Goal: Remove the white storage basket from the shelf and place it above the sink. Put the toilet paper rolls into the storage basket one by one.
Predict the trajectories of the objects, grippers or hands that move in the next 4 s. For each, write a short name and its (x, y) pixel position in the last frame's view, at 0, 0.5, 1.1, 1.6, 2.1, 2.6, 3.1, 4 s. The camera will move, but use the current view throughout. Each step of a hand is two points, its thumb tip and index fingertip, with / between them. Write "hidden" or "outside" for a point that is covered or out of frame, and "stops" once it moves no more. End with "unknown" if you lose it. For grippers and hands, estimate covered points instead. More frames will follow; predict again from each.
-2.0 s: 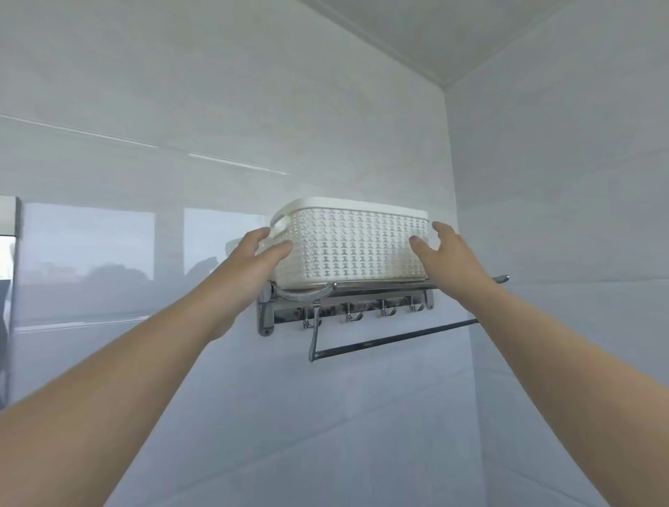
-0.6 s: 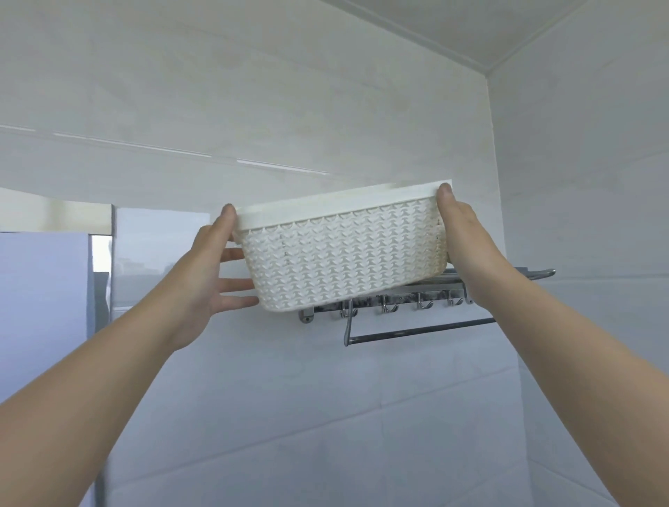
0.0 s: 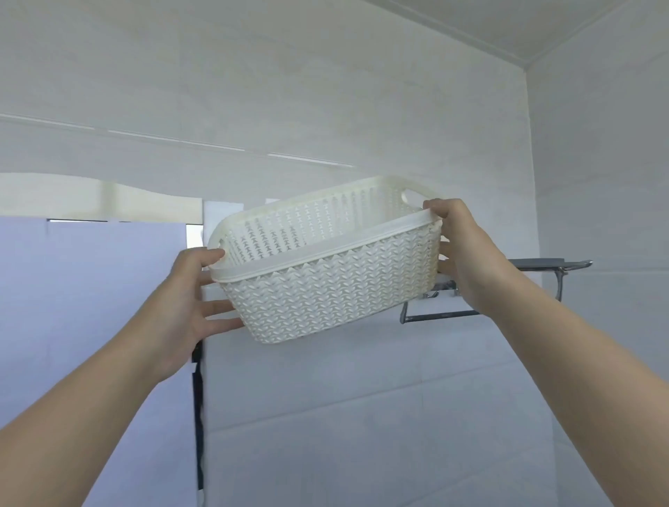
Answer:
white woven plastic basket: (329, 261) (127, 368) outside outside outside outside outside outside
left hand: (217, 254)/(235, 257) outside outside outside outside outside outside outside
right hand: (427, 206)/(407, 214) (274, 317)/(254, 310) outside/(110, 498) outside outside outside outside outside

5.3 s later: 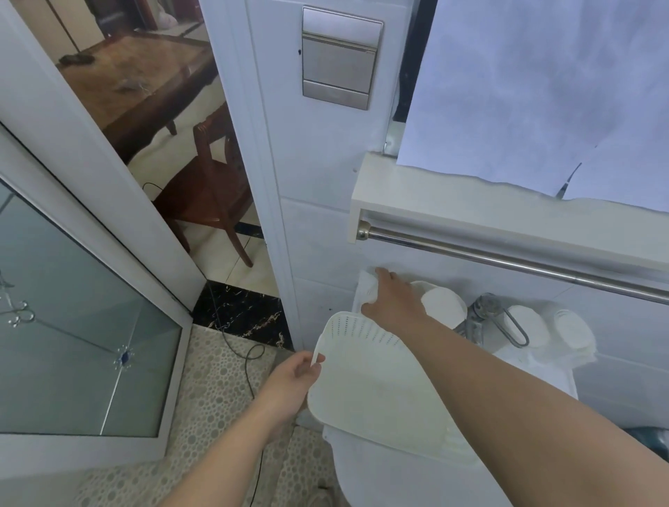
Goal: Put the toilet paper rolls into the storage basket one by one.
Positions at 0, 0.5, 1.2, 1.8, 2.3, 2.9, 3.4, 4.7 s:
white woven plastic basket: (385, 389) (390, 389) (400, 398) (396, 388) (401, 378) (396, 383) stops
white toilet paper roll: (369, 290) (371, 284) (368, 389) (341, 373) (339, 369) (343, 371) stops
white toilet paper roll: (443, 308) (443, 308) (443, 308) (443, 308) (443, 308) (428, 300) (426, 300) (405, 322)
right hand: (367, 306)/(376, 272) (379, 296)/(381, 270) (376, 356)/(376, 351) (346, 347)/(351, 327) (342, 365)/(350, 371) (416, 307)/(422, 291) (417, 320)/(436, 293) (431, 318)/(431, 301)

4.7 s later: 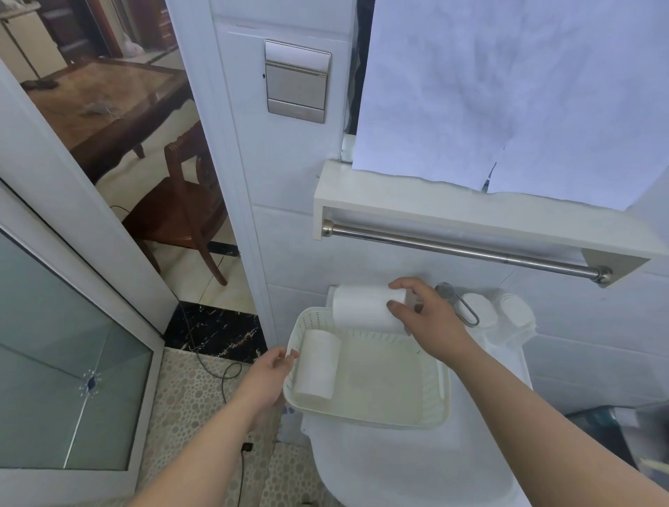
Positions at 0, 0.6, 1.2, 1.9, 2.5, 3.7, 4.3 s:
white toilet paper roll: (370, 309) (370, 355) (363, 350) stops
white toilet paper roll: (476, 314) (476, 314) (476, 314) (476, 314) (476, 314) (475, 352) (471, 339)
right hand: (391, 300)/(390, 287) (388, 344)/(386, 331) (381, 344)/(384, 329) (427, 330)/(420, 323) (471, 335)/(483, 287) (477, 357)/(489, 327) (481, 344)/(498, 316)

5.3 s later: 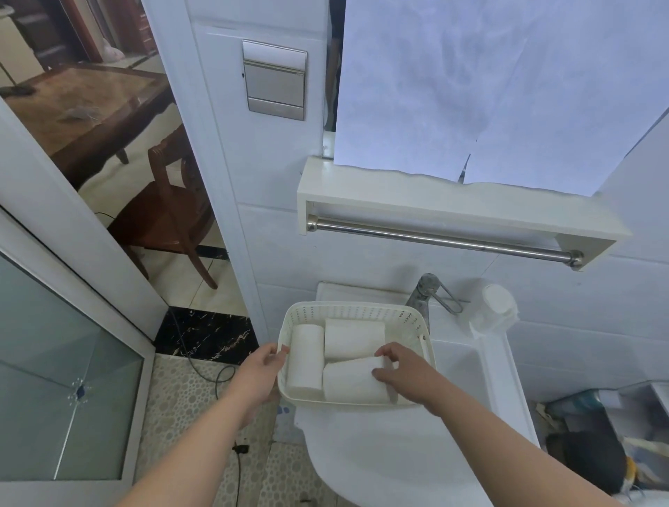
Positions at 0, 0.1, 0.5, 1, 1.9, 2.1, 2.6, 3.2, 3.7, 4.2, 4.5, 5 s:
white toilet paper roll: (491, 309) (491, 309) (491, 309) (491, 309) (487, 302) (486, 304) (490, 306) (444, 326) (411, 361) (403, 368) stops
right hand: (373, 369)/(375, 355) (372, 371)/(374, 359) (373, 378)/(378, 361) (401, 329)/(400, 326) (486, 315)/(494, 285) (487, 314)/(493, 285) (500, 318)/(506, 287) (466, 326)/(455, 283) (420, 350)/(412, 322) (406, 345)/(406, 349) (396, 350)/(396, 330) (403, 368)/(393, 363)

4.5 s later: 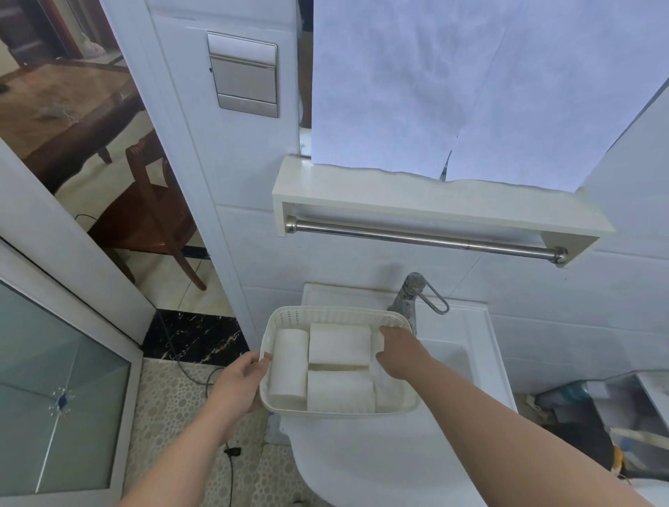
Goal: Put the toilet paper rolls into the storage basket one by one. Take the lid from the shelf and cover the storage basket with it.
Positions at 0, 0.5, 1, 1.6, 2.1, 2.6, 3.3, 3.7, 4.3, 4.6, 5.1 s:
white woven plastic basket: (339, 362) (339, 361) (334, 356) (335, 315) (333, 305) (328, 310) (356, 334) (356, 334) hidden hidden hidden
white toilet paper roll: (289, 366) (289, 366) (285, 362) (292, 315) (291, 301) (285, 306) (355, 344) (432, 386) hidden hidden hidden
white toilet paper roll: (340, 345) (340, 345) (335, 340) (337, 303) (336, 293) (332, 298) (374, 328) hidden hidden hidden hidden
white toilet paper roll: (341, 391) (341, 392) (337, 384) (336, 340) (333, 328) (329, 330) (363, 354) hidden hidden hidden hidden
white toilet paper roll: (388, 373) (386, 371) (383, 360) (379, 323) (375, 315) (372, 316) (405, 337) hidden hidden hidden hidden
left hand: (266, 352)/(278, 356) (266, 352)/(277, 357) (258, 355)/(267, 363) (269, 313)/(277, 306) (276, 297)/(278, 285) (268, 303)/(268, 288) (444, 260)/(457, 260) outside outside unknown
right hand: (382, 352)/(383, 330) (389, 370)/(380, 365) (410, 354)/(411, 343) (405, 331)/(402, 321) (396, 329)/(400, 304) (396, 321)/(397, 310) (578, 302)/(560, 295) outside outside unknown

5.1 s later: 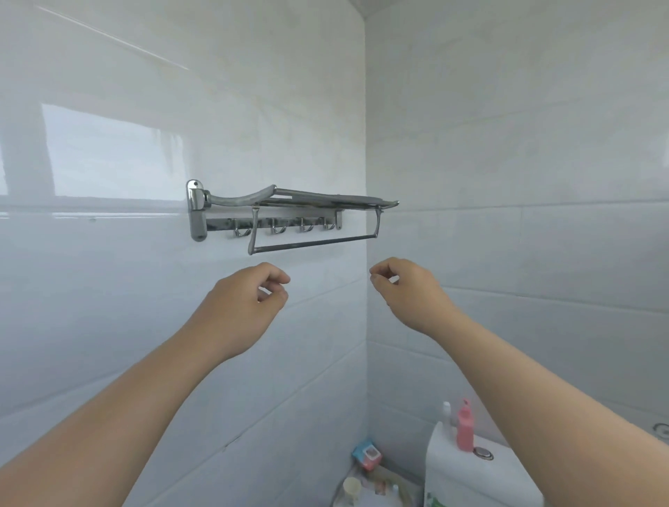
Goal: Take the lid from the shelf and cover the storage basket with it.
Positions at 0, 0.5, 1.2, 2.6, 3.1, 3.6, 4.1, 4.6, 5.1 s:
blue-gray plastic lid: (350, 199) (350, 199) (344, 198) (393, 185) (393, 237) (333, 309) (208, 414) outside hidden
left hand: (279, 285)/(288, 282) (307, 249)/(315, 244) (333, 231)/(340, 229) (373, 205)/(372, 170) (383, 207)/(373, 213) (313, 269)/(306, 285) (115, 374)/(104, 409) unknown
right hand: (377, 274)/(371, 275) (373, 225)/(370, 212) (362, 197)/(363, 200) (404, 185)/(402, 180) (408, 200)/(405, 200) (347, 256)/(335, 243) (254, 336)/(239, 319) outside outside

